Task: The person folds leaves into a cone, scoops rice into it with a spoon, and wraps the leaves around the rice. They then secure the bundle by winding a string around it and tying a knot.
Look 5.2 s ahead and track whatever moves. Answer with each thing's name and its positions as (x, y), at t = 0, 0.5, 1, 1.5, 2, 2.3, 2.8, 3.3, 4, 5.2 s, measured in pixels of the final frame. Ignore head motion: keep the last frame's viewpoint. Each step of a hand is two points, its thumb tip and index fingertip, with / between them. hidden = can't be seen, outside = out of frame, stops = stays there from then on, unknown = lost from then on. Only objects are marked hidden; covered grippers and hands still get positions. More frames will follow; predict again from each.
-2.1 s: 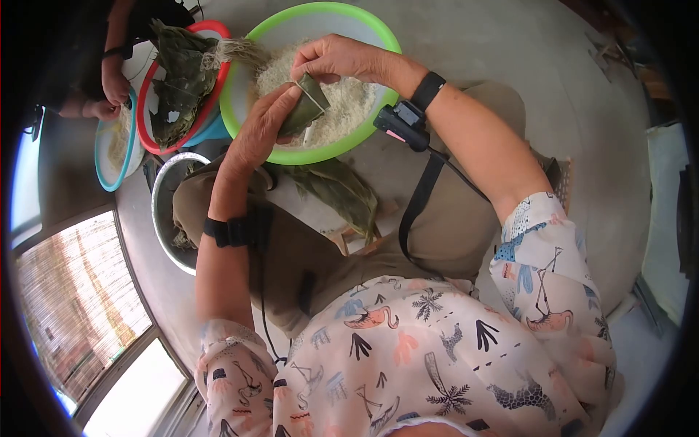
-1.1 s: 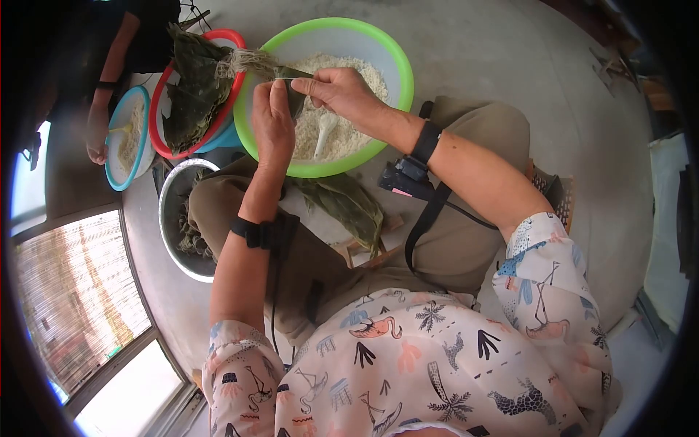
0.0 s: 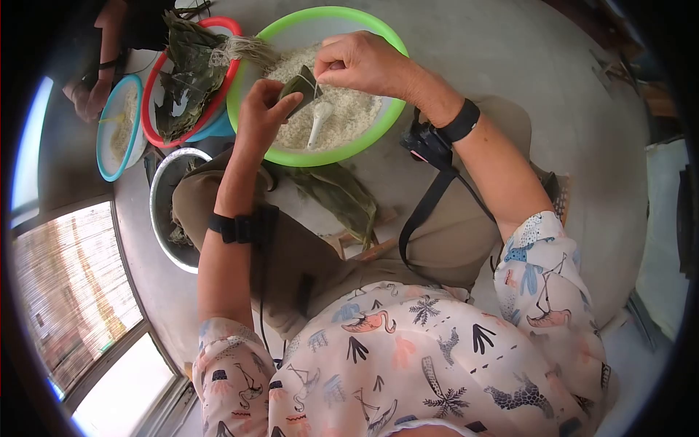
leaf-wrapped rice bundle: (299, 91) (304, 73) (290, 60) (297, 55) (266, 58) (285, 80) (335, 88) (273, 66) (333, 105) (296, 139)
thin white string: (315, 85) (308, 67) (291, 54) (301, 48) (269, 52) (295, 75) (334, 84) (275, 65) (330, 102) (297, 125)
left hand: (297, 94)/(283, 88) (290, 83)/(296, 79) (276, 69)/(276, 66) (285, 77)/(286, 64) (255, 75)/(252, 64) (287, 97)/(268, 83) (307, 105)/(303, 88) (258, 82)/(255, 83) (318, 120)/(317, 97) (301, 149)/(279, 115)
right hand: (326, 78)/(328, 74) (312, 69)/(308, 77) (293, 69)/(295, 75) (302, 63)/(310, 76) (304, 95)/(307, 95) (311, 85)/(314, 81) (312, 66)/(318, 73) (306, 90)/(314, 93) (324, 86)/(332, 85) (302, 125)/(304, 121)

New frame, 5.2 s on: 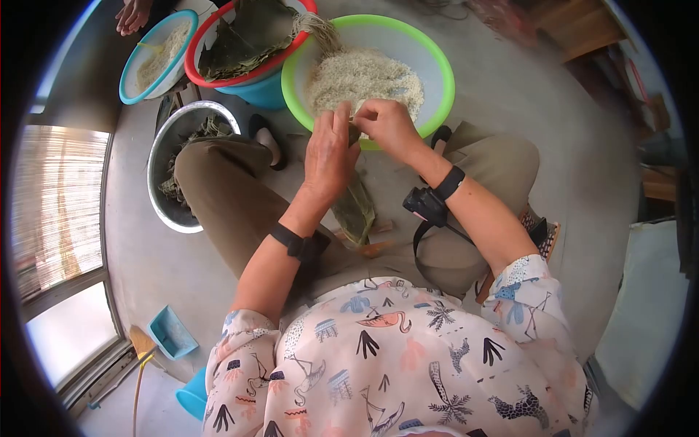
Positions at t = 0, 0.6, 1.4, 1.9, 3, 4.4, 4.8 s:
leaf-wrapped rice bundle: (353, 132) (357, 130) (346, 141) (344, 146) (352, 140) (346, 143) (347, 136)
thin white string: (353, 120) (345, 124) (334, 128) hidden hidden (342, 128) (347, 135)
left hand: (351, 143)/(349, 105) (357, 147)/(343, 103) (329, 145)/(324, 124) (331, 123)/(327, 126) (345, 129)/(344, 122) (339, 133)/(339, 136) (336, 136)/(333, 135)
right hand: (358, 122)/(360, 119) (356, 117)/(359, 121) (339, 119)/(340, 122) (336, 133)/(336, 132) (343, 113)/(345, 117) (348, 135)/(355, 131) (363, 138)/(371, 138)

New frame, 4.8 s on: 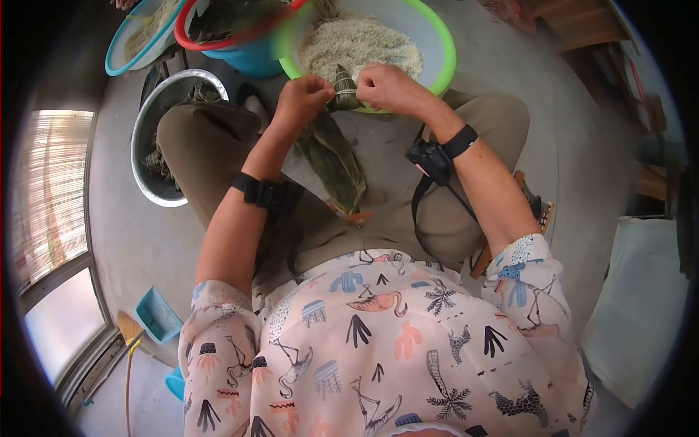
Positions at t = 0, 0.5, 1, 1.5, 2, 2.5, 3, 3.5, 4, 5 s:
leaf-wrapped rice bundle: (344, 92) (348, 101) (351, 100) (354, 97) (358, 101) (355, 94) (359, 96) (360, 97) (355, 96) (345, 90)
thin white string: (344, 91) (343, 90) (341, 89) (336, 87) hidden hidden hidden hidden (352, 81) (343, 76)
left hand: (332, 92)/(329, 92) (340, 92)/(331, 91) (334, 92)/(329, 91) (331, 60)/(332, 66) (353, 91)/(346, 79) (351, 85)/(342, 64) (346, 87)/(342, 77) (347, 88)/(347, 81) (343, 89)/(340, 91) (341, 84)/(341, 91)
right hand: (361, 93)/(370, 94) (350, 85)/(352, 93) (351, 85)/(349, 86) (351, 82)/(354, 86) (354, 82)/(354, 87) (353, 78)/(357, 82) (352, 74)/(354, 78) (351, 73)/(354, 78) (359, 71)/(361, 61) (354, 85)/(358, 82)

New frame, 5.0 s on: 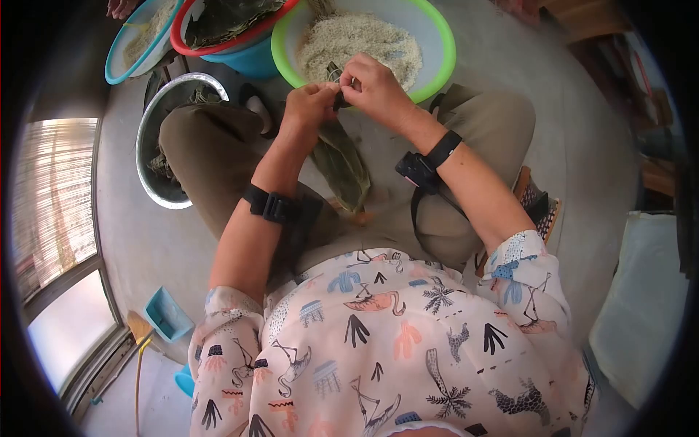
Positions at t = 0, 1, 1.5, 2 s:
leaf-wrapped rice bundle: (340, 92) (355, 82) (338, 81) (147, 76)
thin white string: (336, 78) (337, 87) (338, 92) hidden
left hand: (335, 85)/(336, 92) (349, 100)/(343, 65) (346, 85)/(338, 67) (169, 70)/(140, 67)
right hand: (348, 86)/(351, 83) (366, 66)/(364, 73) (353, 73)/(348, 65) (352, 56)/(342, 44)

